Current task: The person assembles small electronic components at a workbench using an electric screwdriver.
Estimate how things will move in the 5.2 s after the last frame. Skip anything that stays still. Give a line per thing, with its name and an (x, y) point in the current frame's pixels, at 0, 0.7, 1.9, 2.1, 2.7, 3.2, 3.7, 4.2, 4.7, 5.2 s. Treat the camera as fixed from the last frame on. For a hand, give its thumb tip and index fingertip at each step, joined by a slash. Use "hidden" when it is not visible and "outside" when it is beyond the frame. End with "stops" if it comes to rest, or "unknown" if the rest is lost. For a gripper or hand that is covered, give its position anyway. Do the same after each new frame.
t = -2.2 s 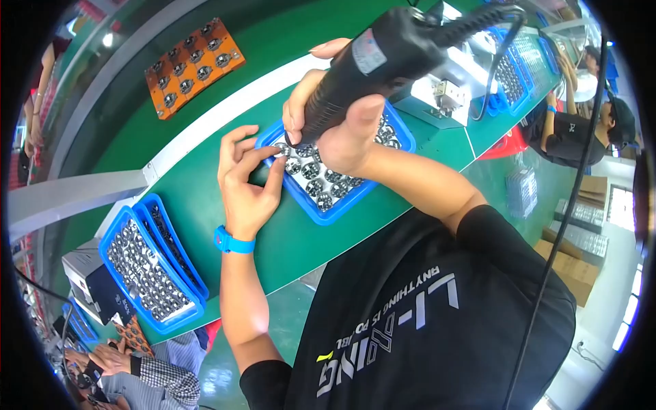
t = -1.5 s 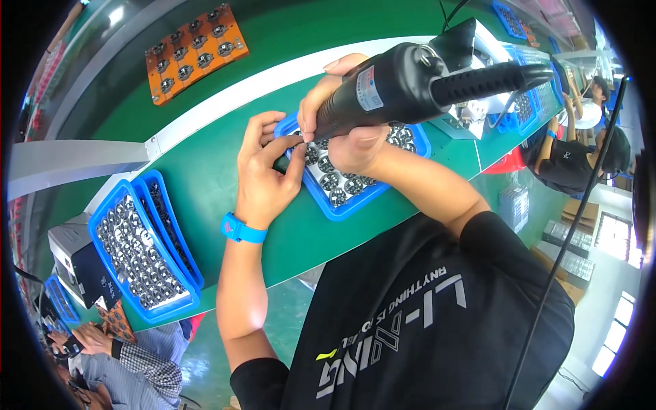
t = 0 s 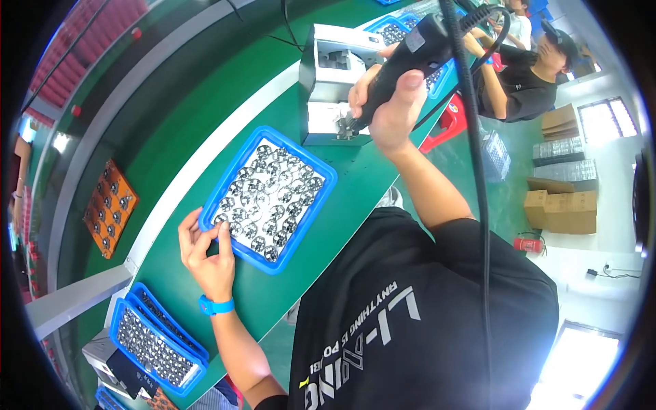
black electric screwdriver: (402, 70) (207, 160) (253, 111) (376, 74) (392, 74) (348, 113) (251, 175) (226, 179) (222, 181) (214, 187)
left hand: (224, 225)/(221, 227) (223, 243)/(217, 224) (223, 233)/(219, 228) (235, 244)/(233, 235) (238, 243)/(233, 236) (241, 246)/(232, 238) (244, 244)/(235, 239) stops
right hand: (424, 74)/(379, 51) (217, 182)/(188, 153) (269, 112)/(230, 88) (419, 82)/(347, 29) (417, 79)/(377, 51) (393, 115)/(317, 89) (267, 203)/(224, 161) (233, 214)/(206, 177) (227, 219)/(201, 180) (216, 224)/(195, 186)

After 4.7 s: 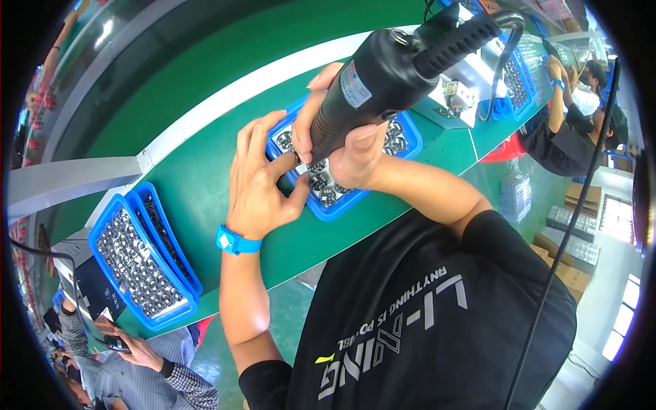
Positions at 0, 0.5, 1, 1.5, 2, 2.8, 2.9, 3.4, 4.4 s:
black electric screwdriver: (363, 90) (344, 92) (326, 98) (519, 82) (544, 100) (508, 74) (503, 72) (542, 98) (353, 75)
left hand: (301, 177)/(300, 161) (299, 178)/(298, 163) (297, 175)/(295, 161) (279, 185)/(277, 176) (314, 180)/(291, 158) (323, 174)/(295, 155) (322, 175)/(297, 153) (323, 174)/(292, 155) (330, 174)/(294, 153)
right hand: (372, 138)/(311, 79) (343, 138)/(299, 82) (308, 151)/(284, 91) (556, 111)/(494, 39) (571, 126)/(530, 64) (550, 95)/(480, 42) (553, 101)/(465, 24) (570, 123)/(533, 66) (385, 96)/(309, 49)

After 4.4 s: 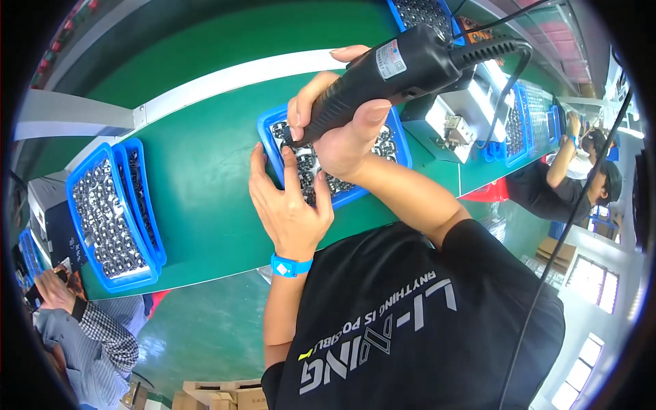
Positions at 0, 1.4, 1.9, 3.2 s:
black electric screwdriver: (367, 84) (548, 154) (542, 154) (392, 129)
left hand: (317, 175)/(288, 146) (307, 188)/(294, 172) (303, 184)/(298, 166) (305, 174)/(302, 169)
right hand: (394, 111)/(332, 49) (573, 192)/(548, 111) (557, 186)/(536, 119) (412, 172)/(357, 88)

